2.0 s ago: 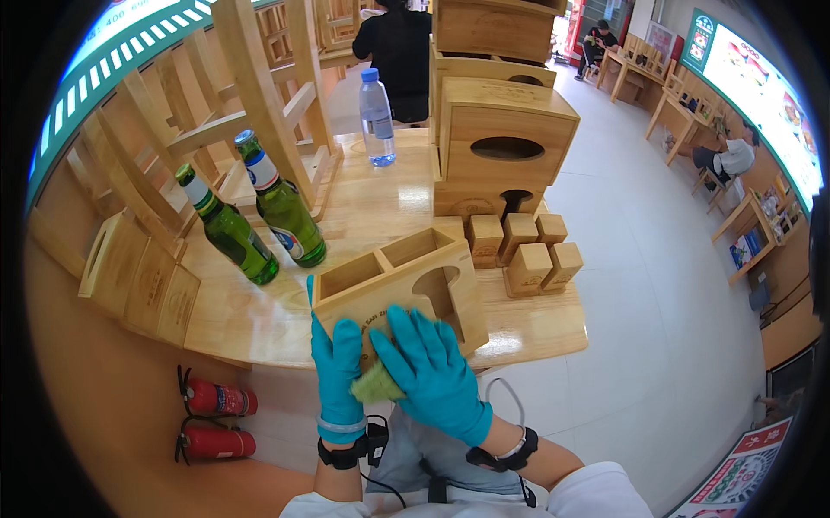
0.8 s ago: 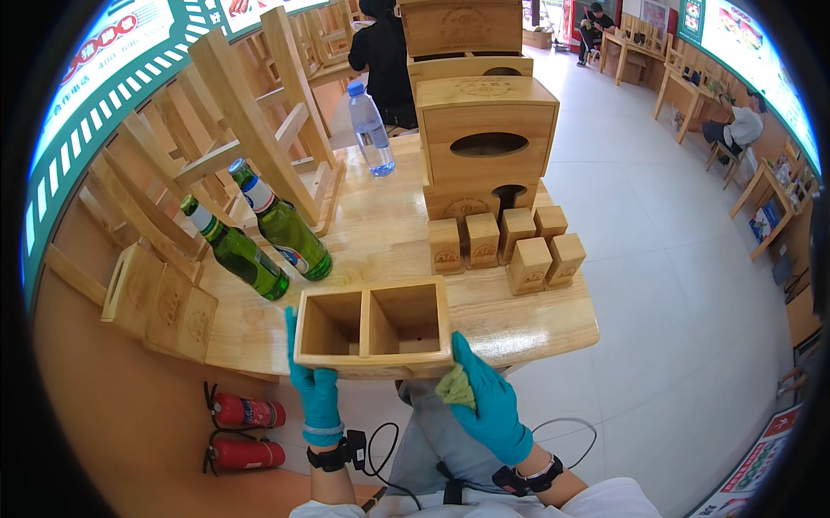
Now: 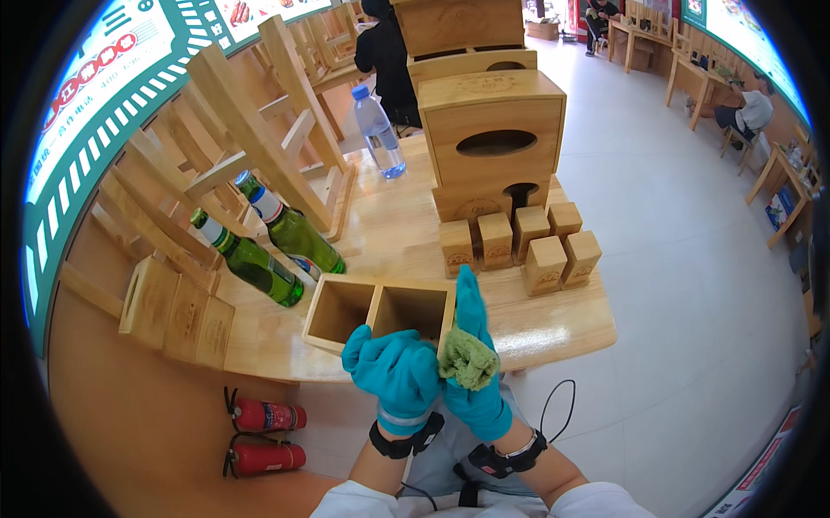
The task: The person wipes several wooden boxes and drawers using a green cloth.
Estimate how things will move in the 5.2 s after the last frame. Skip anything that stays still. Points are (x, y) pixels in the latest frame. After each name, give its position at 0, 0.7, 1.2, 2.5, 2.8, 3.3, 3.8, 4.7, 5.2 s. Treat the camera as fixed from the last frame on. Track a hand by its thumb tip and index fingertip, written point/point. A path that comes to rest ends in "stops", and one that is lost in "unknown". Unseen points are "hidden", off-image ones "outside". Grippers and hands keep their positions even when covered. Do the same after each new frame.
wooden two-compartment utensil holder: (380, 317) (398, 309) (398, 326) (369, 334) (380, 326) (394, 320) (432, 317) (454, 331) outside
green cloth: (468, 359) (480, 344) (462, 398) (455, 274) (428, 396) (464, 433) (526, 408) (519, 403) (605, 40)
left hand: (429, 346)/(426, 357) (427, 356)/(421, 368) (375, 353)/(383, 330) (358, 401)/(360, 404) (360, 395)/(359, 400) (398, 420)/(425, 403) (327, 309)/(339, 277) (398, 386)/(375, 351) outside
right hand: (428, 372)/(450, 307) (446, 350)/(488, 283) (448, 397)/(465, 353) (430, 309)/(442, 285) (402, 410)/(420, 372) (429, 446)/(438, 408) (529, 409)/(548, 371) (524, 391)/(531, 359) outside

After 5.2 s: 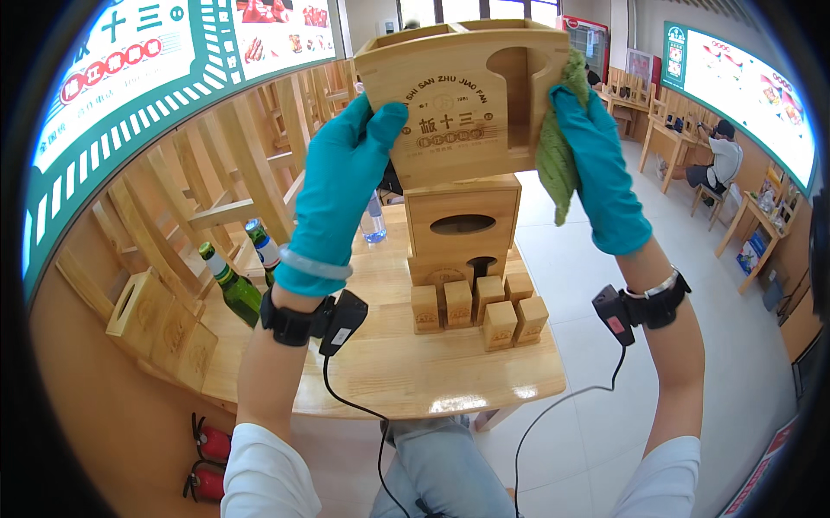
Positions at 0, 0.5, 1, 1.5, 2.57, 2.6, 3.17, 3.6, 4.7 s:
wooden two-compartment utensil holder: (463, 104) (462, 129) stops
green cloth: (559, 142) (529, 166) (531, 168) (630, 225) (558, 431) (557, 431) (539, 436) (530, 457) (342, 390)
wooden tissue box with hinged lid: (137, 312) (137, 312) (137, 312) (137, 312) (151, 316) (151, 315) (170, 350) (404, 384) (422, 380)
left hand: (400, 108)/(389, 92) (413, 125)/(400, 112) (424, 131)/(405, 107) (361, 310)/(314, 248) (139, 323)/(110, 312) (138, 322)/(111, 311) (166, 403)/(135, 378) (404, 443)/(354, 382) (404, 443)/(388, 387)
right hand: (551, 97)/(545, 84) (527, 124)/(524, 114) (532, 124)/(534, 112) (652, 208)/(641, 195) (575, 419)/(591, 381) (575, 420)/(589, 382) (557, 428)/(567, 390) (545, 459)/(554, 410) (337, 402)/(314, 356)

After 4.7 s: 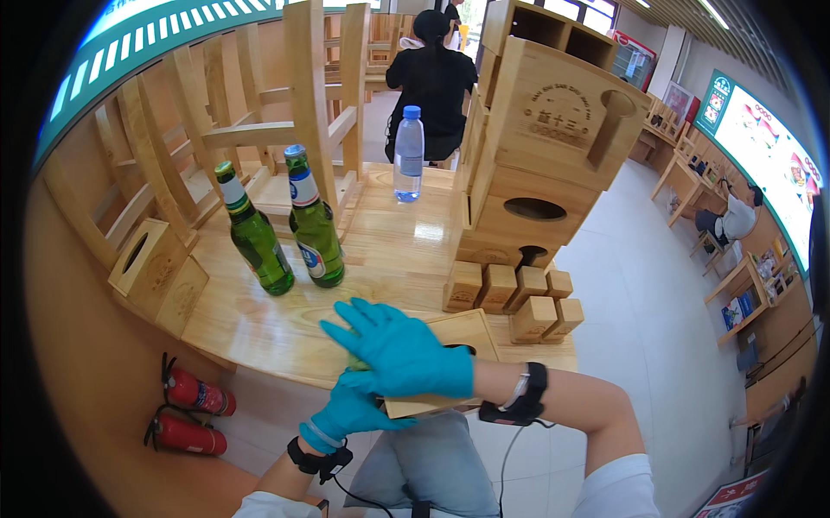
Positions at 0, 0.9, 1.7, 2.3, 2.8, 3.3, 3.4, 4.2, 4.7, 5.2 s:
green cloth: (357, 363) (453, 343) (529, 411) (526, 382) (521, 386) (521, 385) (522, 385) (524, 382) (525, 385) (545, 392)
wooden tissue box with hinged lid: (441, 363) (431, 362) (424, 360) (430, 357) (430, 357) (430, 357) (430, 357) (430, 357) (430, 357) (449, 357)
left hand: (413, 428)/(401, 363) (417, 414)/(366, 319) (393, 409)/(361, 317) (468, 290)/(458, 262) (452, 285)/(448, 255) (459, 284)/(455, 254) (460, 284)/(457, 255) (465, 275)/(469, 248) (378, 342)/(365, 252) (431, 408)/(386, 321)
right hand: (349, 375)/(330, 320) (462, 347)/(452, 312) (541, 400)/(518, 348) (537, 373)/(541, 353) (525, 379)/(536, 355) (525, 380)/(537, 355) (525, 380)/(536, 356) (529, 381)/(538, 357) (538, 379)/(540, 357) (568, 372)/(553, 357)

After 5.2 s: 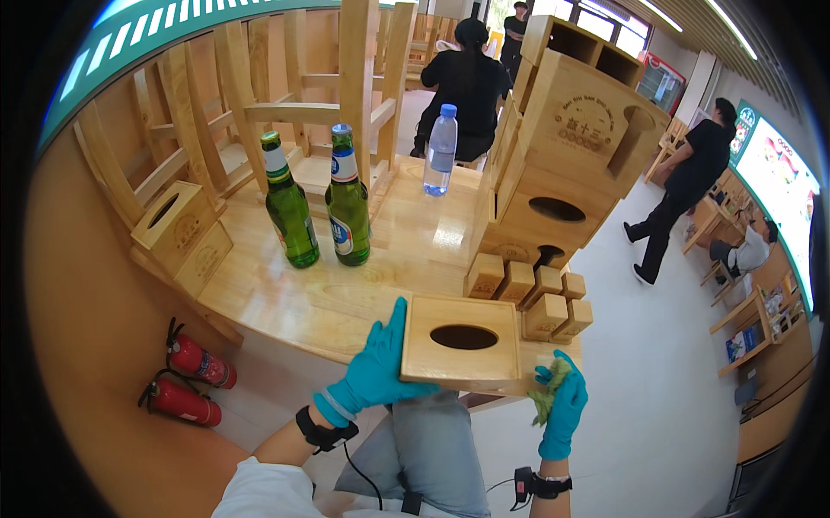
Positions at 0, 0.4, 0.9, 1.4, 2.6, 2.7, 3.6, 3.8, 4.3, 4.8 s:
green cloth: (547, 388) (490, 376) (419, 377) (546, 341) (516, 354) (511, 373) (516, 409) (512, 404) (545, 331) (550, 322)
wooden tissue box with hinged lid: (462, 341) (469, 343) (466, 342) (468, 353) (470, 357) (469, 357) (523, 372) (526, 369) (523, 375) (524, 380)
left hand: (437, 392)/(403, 303) (438, 393)/(416, 295) (430, 397)/(406, 297) (431, 402)/(412, 300) (433, 403)/(421, 307) (431, 403)/(418, 306) (478, 417)/(471, 320) (478, 414)/(472, 316) (475, 423)/(474, 322) (465, 428)/(483, 340)
right hand: (572, 371)/(558, 356) (482, 374)/(518, 316) (418, 395)/(427, 342) (539, 341)/(562, 283) (524, 368)/(519, 328) (523, 390)/(522, 349) (494, 421)/(511, 366) (497, 424)/(509, 371) (540, 352)/(559, 308) (537, 328)/(564, 278)

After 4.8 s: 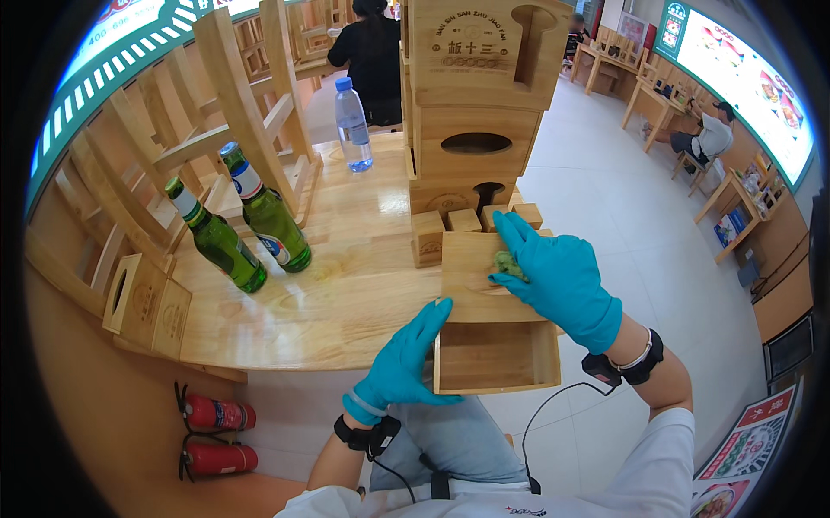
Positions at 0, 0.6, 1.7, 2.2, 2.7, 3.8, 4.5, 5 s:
green cloth: (510, 265) (524, 276) (467, 265) (516, 271) (530, 294) (497, 304) (532, 271) (475, 250)
wooden tissue box with hinged lid: (497, 337) (497, 336) (489, 327) (489, 325) (490, 324) (482, 333) (488, 329) (485, 324)
left hand: (459, 398)/(446, 304) (461, 397)/(442, 303) (461, 396)/(428, 298) unknown
right hand: (498, 276)/(510, 214) (500, 284)/(506, 218) (489, 276)/(450, 264) (541, 283)/(503, 265) (552, 308)/(521, 279) (510, 328)/(481, 316) (536, 294)/(521, 274) (494, 267)/(462, 250)

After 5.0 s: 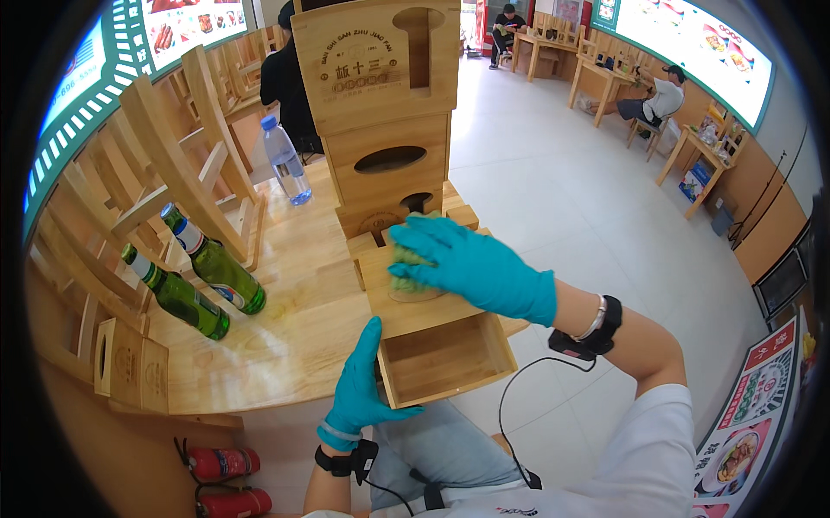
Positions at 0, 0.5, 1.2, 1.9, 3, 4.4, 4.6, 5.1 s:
green cloth: (409, 265) (486, 325) (416, 375) (413, 376) (410, 364) hidden hidden (443, 372)
right hand: (432, 277)/(395, 267) (516, 336)/(473, 306) (465, 379)/(437, 384) (426, 364)/(411, 353) (427, 366)/(392, 339) (469, 361)/(467, 346) (464, 366)/(463, 354) (444, 391)/(437, 346)

